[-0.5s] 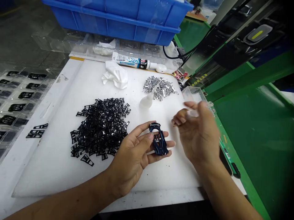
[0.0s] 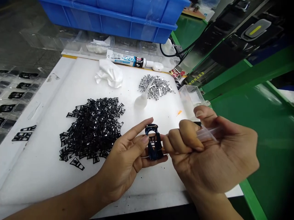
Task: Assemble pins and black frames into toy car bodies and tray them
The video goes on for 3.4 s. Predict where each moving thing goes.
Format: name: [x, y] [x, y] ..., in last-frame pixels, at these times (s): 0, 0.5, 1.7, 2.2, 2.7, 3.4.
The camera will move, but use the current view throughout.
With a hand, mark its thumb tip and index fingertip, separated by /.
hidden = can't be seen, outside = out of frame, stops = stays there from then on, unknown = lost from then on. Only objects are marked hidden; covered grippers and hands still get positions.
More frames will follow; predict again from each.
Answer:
dark blue toy car body: [154, 142] [153, 143] hidden hidden [159, 169] [163, 169]
clear syringe with orange tip: [205, 134] [205, 136] [182, 119] stops
small black plastic window frame: hidden hidden hidden [119, 148] [136, 152] [164, 159]
left hand: [151, 136]/[152, 120] [151, 136]/[152, 119] [179, 198]/[208, 179] unknown
right hand: [229, 112]/[203, 118] [228, 112]/[202, 125] [206, 114]/[214, 90] [122, 138]/[123, 138] unknown

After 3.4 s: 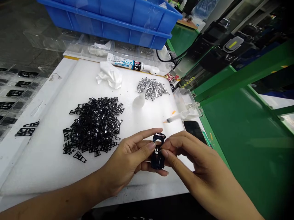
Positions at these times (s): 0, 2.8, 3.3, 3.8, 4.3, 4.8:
dark blue toy car body: [158, 152] outside hidden hidden hidden hidden
dark blue toy car body: hidden outside outside [68, 165] [154, 137] [146, 128]
small silver pin: hidden hidden hidden [153, 99] [173, 89] [160, 133]
left hand: [159, 142]/[164, 129] outside unknown

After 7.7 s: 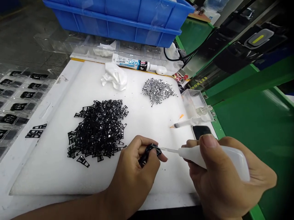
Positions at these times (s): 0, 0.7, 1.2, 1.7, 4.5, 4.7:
translucent white glue bottle: [214, 158] [212, 157] [218, 157] [225, 157] [145, 101] [145, 101]
left hand: [158, 147]/[158, 147] [157, 147]/[157, 147] [154, 145]/[153, 143] [154, 143]/[153, 142] [156, 143]/[154, 145] [158, 144]/[155, 147]
right hand: [198, 137]/[213, 170] [195, 135]/[204, 163] unknown

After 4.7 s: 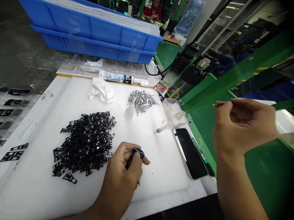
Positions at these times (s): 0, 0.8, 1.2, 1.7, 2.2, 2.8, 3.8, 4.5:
dark blue toy car body: [134, 157] [138, 160] [146, 155] [147, 155] [147, 155] [146, 155] [146, 153] [145, 152]
clear syringe with orange tip: [164, 128] [199, 121] [182, 133] [176, 136] [179, 138] [182, 139] [188, 143] [185, 144]
left hand: [142, 149]/[140, 152] [140, 146]/[143, 148] [142, 146]/[145, 134] [142, 146]/[146, 137] [142, 145]/[145, 135] [143, 146]/[144, 136] [142, 145]/[144, 131] [142, 145]/[144, 132]
right hand: [228, 107]/[234, 99] [196, 117]/[194, 112] [190, 118]/[178, 125] [182, 120]/[174, 129] [184, 123]/[177, 132] [186, 125]/[181, 134] [196, 126]/[179, 131] [190, 128]/[179, 138]

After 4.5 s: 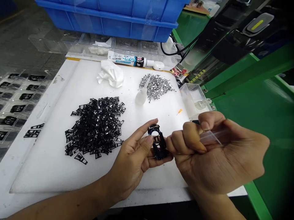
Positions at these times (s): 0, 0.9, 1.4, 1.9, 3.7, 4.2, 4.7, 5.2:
dark blue toy car body: [158, 142] hidden hidden [151, 142] [184, 180] [182, 173] [197, 188] [187, 179]
clear syringe with orange tip: [210, 137] [188, 120] stops
left hand: [154, 134]/[158, 120] [193, 219]/[222, 193] unknown

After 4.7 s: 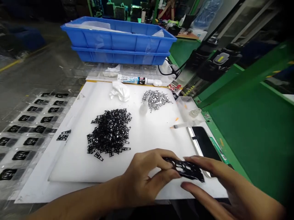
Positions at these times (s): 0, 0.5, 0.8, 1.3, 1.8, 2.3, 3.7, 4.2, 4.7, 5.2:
dark blue toy car body: [185, 169] [180, 167] [179, 166] [176, 163] [178, 163] [175, 162] outside hidden hidden hidden
dark blue toy car body: hidden hidden hidden hidden hidden hidden outside [33, 168] [93, 156] [158, 143]
small silver pin: hidden hidden hidden hidden hidden hidden hidden hidden [159, 108] [172, 99]
left hand: [174, 175]/[177, 177] [170, 171]/[173, 173] [170, 171]/[171, 174] [167, 168]/[171, 169] [169, 168]/[172, 169] [168, 169]/[171, 169] [7, 165]/[0, 170] unknown

